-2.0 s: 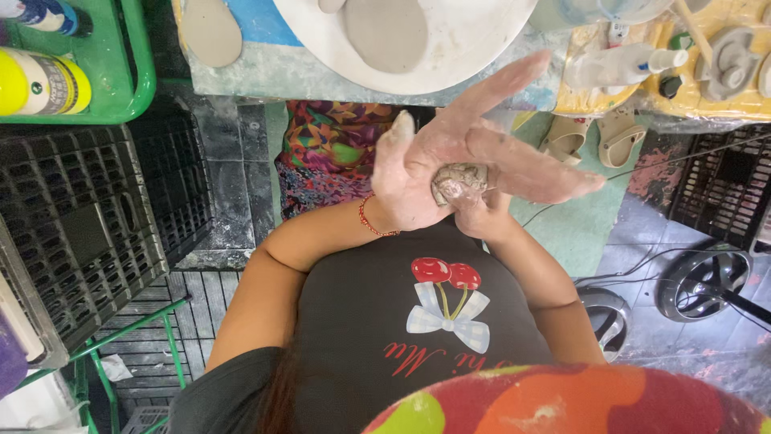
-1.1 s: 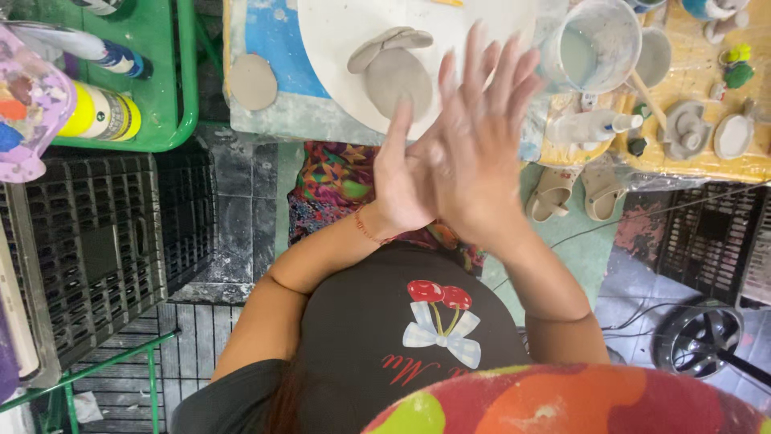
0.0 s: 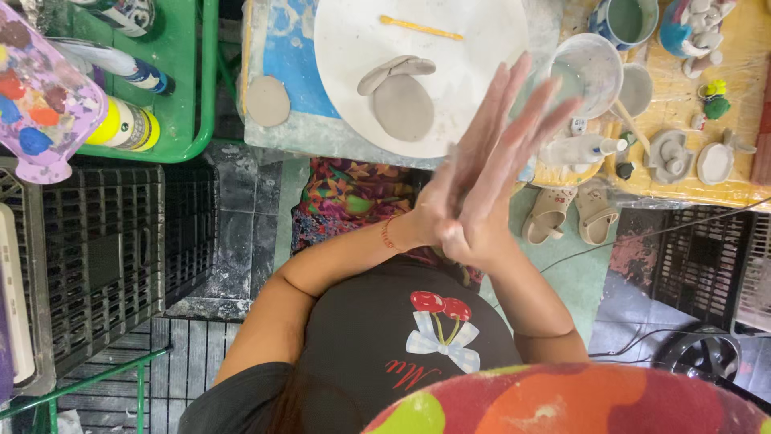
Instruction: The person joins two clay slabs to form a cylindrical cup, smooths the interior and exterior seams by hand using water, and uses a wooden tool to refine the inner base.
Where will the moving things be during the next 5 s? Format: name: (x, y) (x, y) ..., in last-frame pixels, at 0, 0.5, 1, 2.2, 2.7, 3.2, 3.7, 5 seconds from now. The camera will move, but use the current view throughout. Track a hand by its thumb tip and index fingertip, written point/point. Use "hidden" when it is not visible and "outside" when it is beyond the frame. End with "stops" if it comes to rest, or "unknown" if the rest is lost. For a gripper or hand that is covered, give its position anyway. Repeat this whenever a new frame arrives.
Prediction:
left hand: (443, 177)/(513, 45) (519, 194)/(579, 110) (495, 206)/(545, 135) (444, 132)/(511, 66) (518, 212)/(578, 132) (528, 173)/(576, 88) (458, 121)/(510, 98) (458, 203)/(504, 129)
right hand: (448, 219)/(534, 123) (516, 225)/(597, 99) (498, 217)/(594, 96) (483, 141)/(469, 79) (665, 173)/(713, 8) (619, 163)/(613, 16) (454, 156)/(457, 90) (438, 208)/(479, 111)

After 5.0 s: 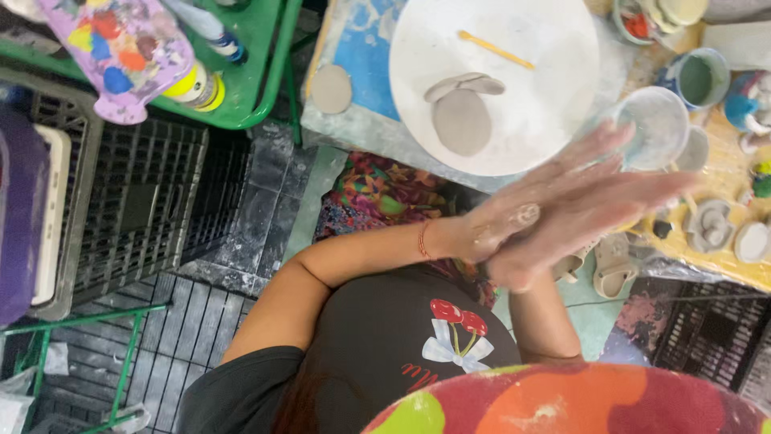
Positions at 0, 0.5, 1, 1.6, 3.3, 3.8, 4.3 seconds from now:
small grey clay lump, shaped into an oval slab: hidden hidden hidden (383, 182) hidden hidden (565, 156)
round flat grey clay disc: (330, 89) (330, 89) (332, 109) (306, 106) (333, 132) (422, 74) outside
left hand: (524, 228)/(586, 167) (338, 107)/(358, 73) (346, 130)/(326, 85) (279, 104)/(300, 99) (333, 135)/(334, 107) unknown
right hand: (507, 229)/(575, 145) (397, 209)/(390, 185) (367, 175)/(363, 171) (365, 174)/(365, 158) (378, 180)/(366, 181) (512, 165)/(505, 187) (579, 143)/(583, 126)

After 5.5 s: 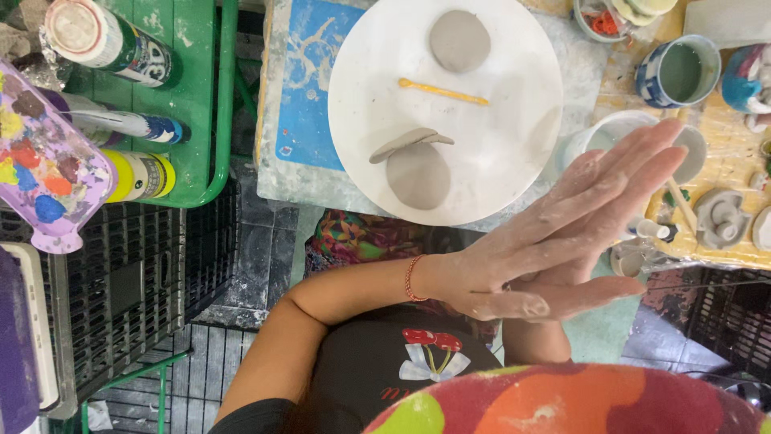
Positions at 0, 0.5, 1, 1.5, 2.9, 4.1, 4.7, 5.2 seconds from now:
small grey clay lump, shaped into an oval slab: hidden hidden hidden hidden (485, 239) (526, 302) (526, 290) (525, 281)
left hand: (639, 289)/(670, 147) (569, 280)/(608, 213) (483, 190)/(490, 179) (501, 275)/(535, 206) (445, 158)/(527, 125) (505, 225)/(524, 151) (502, 209)/(530, 143) (467, 217)/(530, 142)
right hand: (517, 233)/(560, 192) (501, 211)/(530, 172) (492, 203)/(500, 169) (504, 227)/(516, 198) (473, 276)/(511, 241) (584, 303)/(592, 205) (548, 240)/(583, 182) (509, 202)/(575, 160)

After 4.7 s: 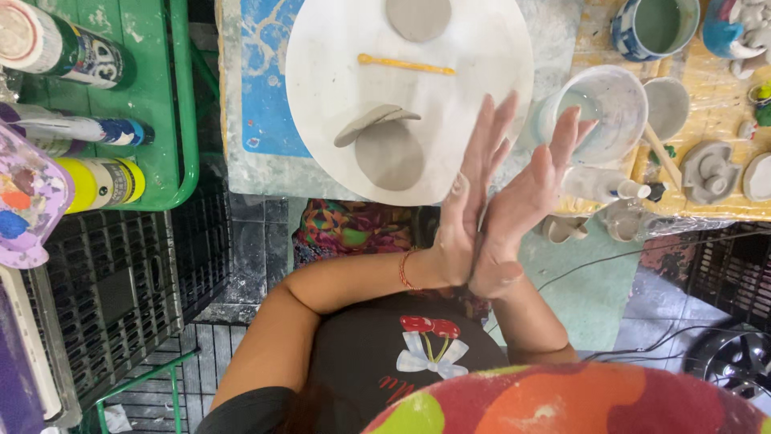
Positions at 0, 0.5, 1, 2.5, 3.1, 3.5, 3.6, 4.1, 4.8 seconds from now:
small grey clay lump, shaped into an oval slab: (501, 263) (502, 254) hidden (494, 223) (490, 232) (459, 235) (459, 237) (470, 256) (472, 251)
left hand: (463, 180)/(494, 107) (429, 192)/(493, 105) (447, 214)/(491, 130) (486, 224)/(508, 207) (483, 233)/(483, 224) (458, 157)/(534, 161) (461, 159)/(531, 149) (461, 191)/(523, 147) (476, 204)/(483, 149)
right hand: (521, 209)/(553, 144) (480, 173)/(545, 121) (511, 204)/(575, 114) (511, 232)/(496, 208) (492, 240)/(485, 229) (469, 284)/(503, 248) (486, 284)/(518, 221) (551, 288)/(552, 208) (467, 200)/(493, 127)

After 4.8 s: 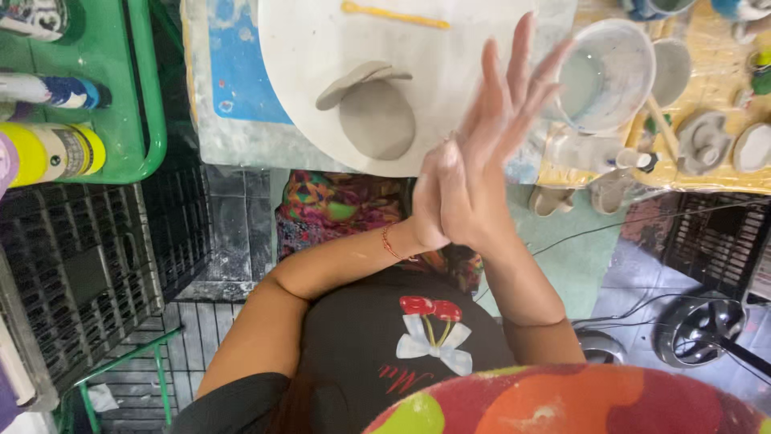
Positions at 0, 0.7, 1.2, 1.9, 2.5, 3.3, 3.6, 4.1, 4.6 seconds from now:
small grey clay lump, shaped into an oval slab: (470, 221) (472, 217) (464, 214) (454, 209) (446, 222) (436, 240) (432, 244) (482, 227) hidden
left hand: (475, 171)/(482, 113) (403, 109)/(505, 89) (446, 153)/(519, 110) (427, 151)/(484, 88) (430, 200)/(493, 123) (399, 167)/(467, 115) (382, 166)/(467, 112) (404, 142)/(497, 113) (439, 190)/(495, 131)
right hand: (468, 164)/(498, 82) (451, 234)/(479, 216) (484, 199)/(488, 108) (597, 244)/(592, 128) (474, 198)/(519, 118) (538, 254)/(506, 182) (442, 270)/(459, 228) (459, 241)/(484, 230) (481, 204)/(507, 92)

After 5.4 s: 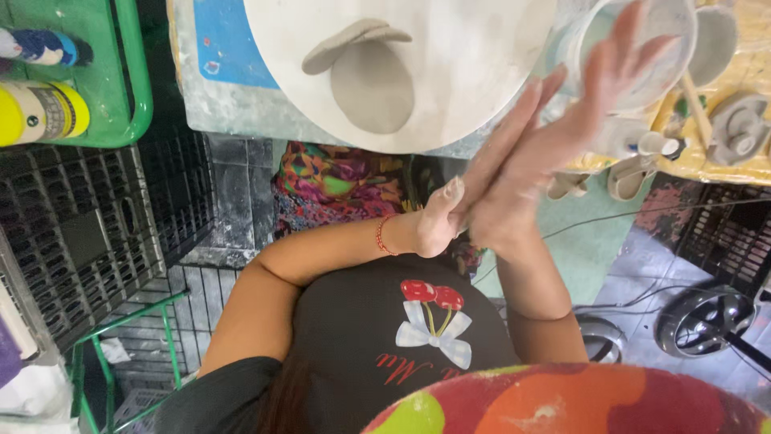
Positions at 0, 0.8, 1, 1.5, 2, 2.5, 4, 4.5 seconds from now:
small grey clay lump, shaped into an oval slab: hidden (460, 219) (445, 206) (445, 200) (453, 202) (475, 125) (438, 55) (439, 56)
left hand: (447, 183)/(533, 95) (422, 167)/(517, 93) (387, 166)/(484, 72) (396, 234)/(413, 86) (418, 264)/(440, 165) (377, 98)/outside (384, 52)/outside (377, 65)/outside
right hand: (558, 207)/(591, 87) (539, 156)/(581, 74) (546, 192)/(549, 128) (465, 206)/(460, 170) (442, 216)/(457, 190) (466, 126)/(487, 111) (419, 59)/(432, 32) (415, 63)/(428, 23)

